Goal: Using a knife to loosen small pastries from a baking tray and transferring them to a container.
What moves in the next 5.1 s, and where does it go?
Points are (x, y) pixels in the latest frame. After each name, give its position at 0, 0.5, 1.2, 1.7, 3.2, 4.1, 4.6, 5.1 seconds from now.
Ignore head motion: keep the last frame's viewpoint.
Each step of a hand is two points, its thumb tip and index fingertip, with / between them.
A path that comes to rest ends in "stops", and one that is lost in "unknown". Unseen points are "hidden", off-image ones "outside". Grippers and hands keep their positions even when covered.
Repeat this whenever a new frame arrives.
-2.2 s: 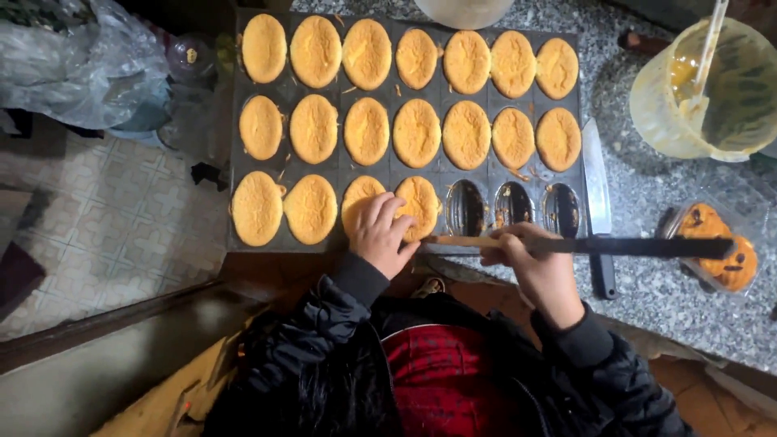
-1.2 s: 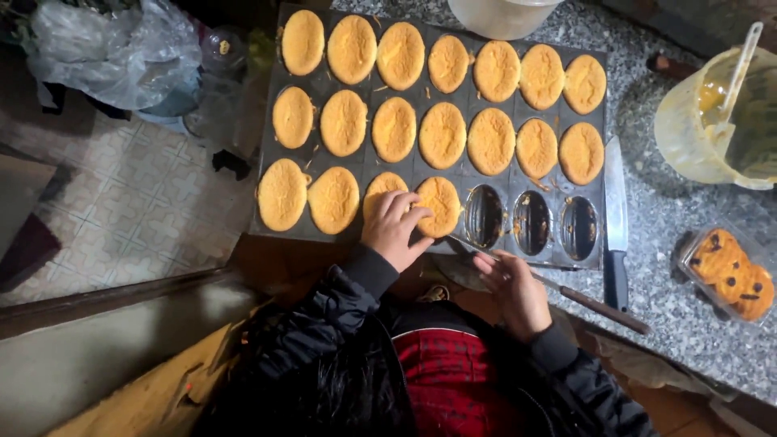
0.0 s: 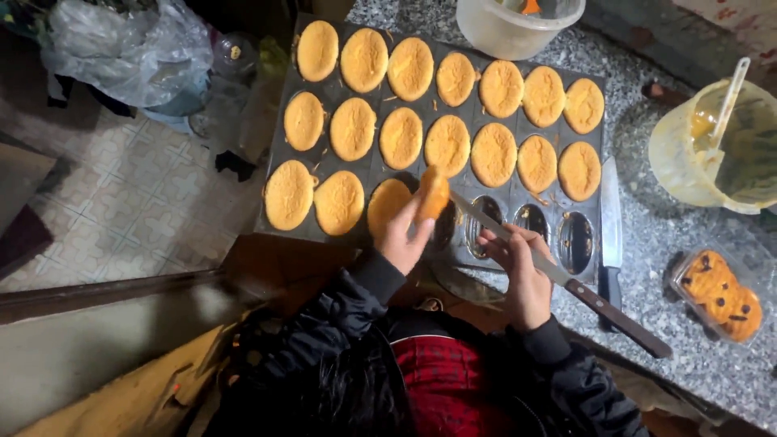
dark metal baking mould tray: (444, 148) (444, 148) (444, 148) (444, 148) (495, 145) stops
oval golden pastry: (432, 194) (327, 218) outside outside hidden hidden hidden hidden
narrow knife with dark brown handle: (556, 272) (536, 243) (340, 264) (404, 299) (582, 297) (579, 328) (591, 327) (597, 327)
left hand: (434, 215)/(429, 183) (289, 238)/(307, 212) outside outside (407, 233)/(399, 207) (475, 231)/(476, 214) (476, 246)/(476, 210) (473, 240)/(475, 213)
right hand: (515, 237)/(503, 226) (514, 231)/(503, 222) (387, 246)/(378, 249) (411, 305)/(401, 296) (567, 281)/(555, 270) (540, 286)/(531, 275) (550, 284)/(543, 264) (552, 285)/(546, 273)

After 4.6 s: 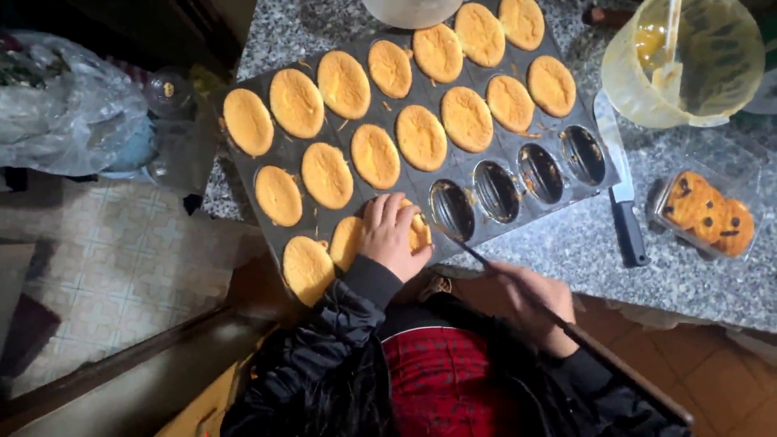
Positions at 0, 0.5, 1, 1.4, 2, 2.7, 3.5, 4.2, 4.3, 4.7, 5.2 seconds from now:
dark metal baking mould tray: (420, 141) (420, 141) (419, 142) (411, 147) (405, 148) (402, 150) (397, 151) stops
narrow knife with dark brown handle: (546, 313) (554, 310) (576, 298) (544, 294) (515, 279) (500, 246) (505, 266) (499, 308) (499, 310) (471, 305) (467, 290)
left hand: (427, 248)/(416, 213) (423, 243)/(417, 215) (418, 261)/(415, 210) (401, 285)/(397, 275) (408, 297)/(398, 290) (409, 300)/(398, 295) (408, 298)/(396, 297) (400, 306)/(397, 299) (402, 308)/(394, 303) (406, 298)/(397, 299) (408, 300)/(395, 295)
right hand: (499, 277)/(488, 257) (502, 277)/(496, 263) (509, 286)/(496, 272) (485, 279)/(471, 267) (453, 262)/(445, 253) (443, 237)/(436, 233) (452, 252)/(440, 242) (438, 289)/(429, 287) (436, 288)/(424, 286) (418, 287)/(406, 287) (413, 274)/(406, 273)

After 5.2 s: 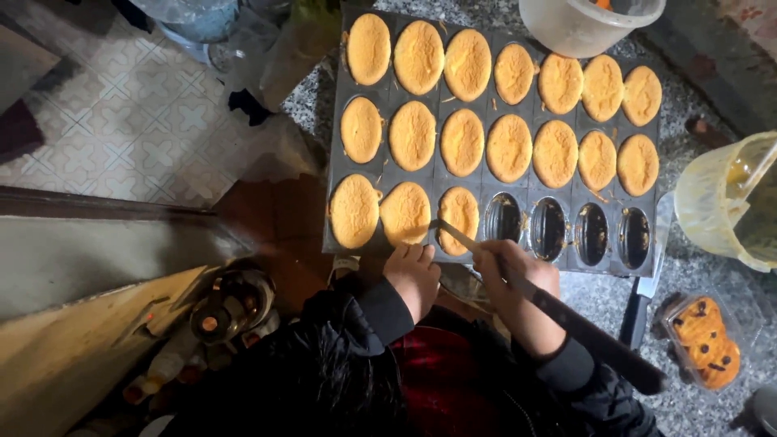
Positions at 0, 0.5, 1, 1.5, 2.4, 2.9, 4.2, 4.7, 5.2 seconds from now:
dark metal baking mould tray: (501, 146) (501, 147) (501, 146) (502, 147) (503, 147) (503, 147) (509, 155) (515, 154) (516, 150)
narrow knife with dark brown handle: (534, 294) (532, 285) (566, 308) (556, 298) (579, 313) (587, 296) (589, 336) (602, 385) (529, 347)
left hand: (441, 282)/(431, 272) (439, 282)/(429, 276) (436, 282)/(429, 279) (437, 281)/(432, 276) (439, 282)/(432, 278) (438, 287)/(432, 275) (454, 266)/(451, 257) (472, 254)/(485, 237) (470, 252)/(481, 236)
right hand: (487, 257)/(479, 254) (491, 245)/(479, 237) (501, 275)/(490, 261) (493, 266)/(484, 255) (512, 284)/(494, 277) (515, 268)/(499, 256) (524, 303)/(512, 289) (550, 322)/(541, 307) (515, 295)/(516, 288)

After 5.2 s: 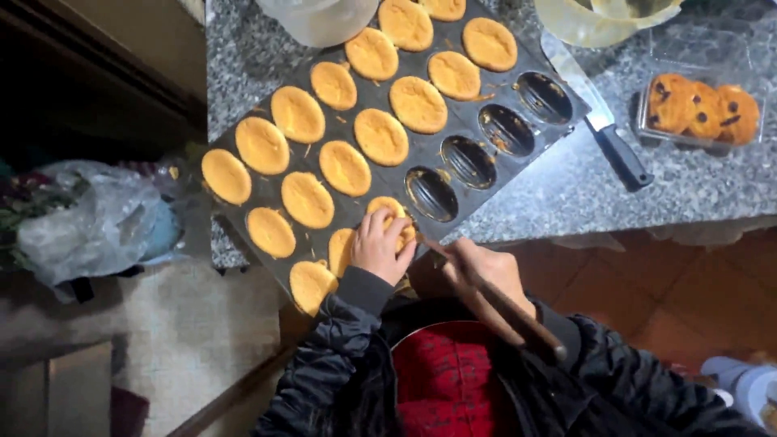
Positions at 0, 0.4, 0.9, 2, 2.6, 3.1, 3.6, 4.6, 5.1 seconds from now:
narrow knife with dark brown handle: (488, 291) (492, 294) (497, 280) (622, 132) (622, 132) (622, 132) (609, 141) (638, 133) (638, 133)
wide kitchen knife with black handle: (595, 112) (595, 112) (595, 112) (595, 112) (599, 90) (586, 108) (605, 137) (656, 134) (657, 133)
left hand: (413, 245)/(406, 228) (412, 245)/(405, 227) (413, 246)/(403, 226) (448, 247)/(444, 232) (479, 250)/(476, 238) unknown
right hand: (447, 260)/(445, 252) (447, 261)/(448, 260) (441, 240)/(435, 241) (618, 139)/(601, 122) (617, 143)/(610, 125) (623, 164)/(625, 150) (631, 184)/(643, 155) (706, 187)/(726, 164) unknown

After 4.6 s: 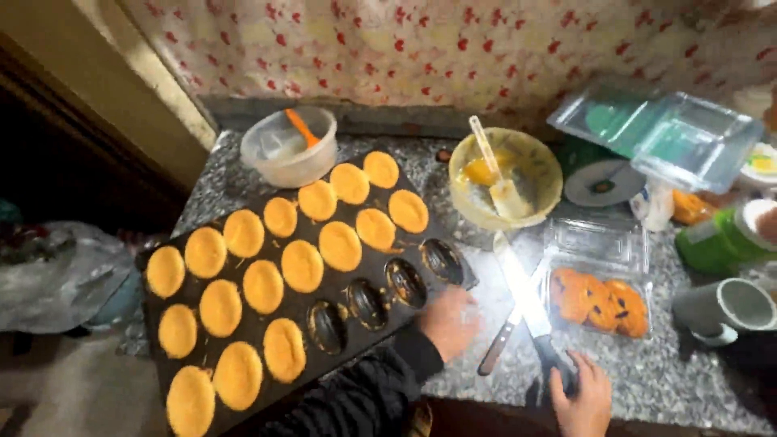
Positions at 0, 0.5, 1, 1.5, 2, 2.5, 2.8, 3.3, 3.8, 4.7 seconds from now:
oval golden pastry: (284, 350) (284, 350) (284, 350) (284, 350) (284, 350) (284, 350) (284, 350) (283, 339) (280, 339) (275, 337)
palette knife with reddish wooden handle: (444, 155) (441, 144) (408, 138) (304, 280) (261, 415) (309, 413) (306, 416) (306, 399) (309, 421) (296, 422)
left hand: (480, 315)/(474, 305) (443, 158)/(446, 141) (374, 143)/(381, 129) (225, 328)/(218, 309) (164, 388)/(160, 385) (259, 379)/(262, 341) (263, 370)/(259, 353) (268, 370)/(262, 358) (255, 377)/(253, 357) (257, 369)/(253, 351)

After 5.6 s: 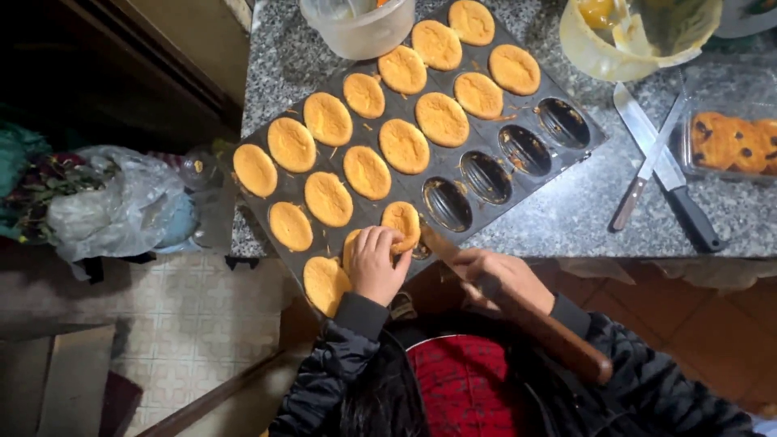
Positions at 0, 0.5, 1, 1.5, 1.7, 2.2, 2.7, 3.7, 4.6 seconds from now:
oval golden pastry: (401, 226) (398, 225) (401, 226) (401, 220) (402, 221) (401, 224) (402, 224) (394, 227) (325, 232)
palette knife with reddish wooden handle: (504, 295) (518, 281) (501, 303) (500, 313) (492, 306) (507, 290) (484, 311) (484, 305) (582, 225)
left hand: (408, 252)/(398, 243) (405, 251)/(393, 241) (407, 252)/(399, 228) (398, 240)/(396, 222) (393, 239)/(392, 219) (379, 248)/(384, 218) (387, 239)/(392, 220) (381, 244)/(386, 228) (299, 252)/(320, 223)
right hand: (460, 287)/(465, 276) (467, 283)/(473, 267) (459, 289)/(449, 280) (461, 297)/(446, 290) (450, 289)/(435, 281) (465, 285)/(452, 278) (437, 276)/(423, 266) (439, 271)/(423, 265) (532, 209)/(523, 197)

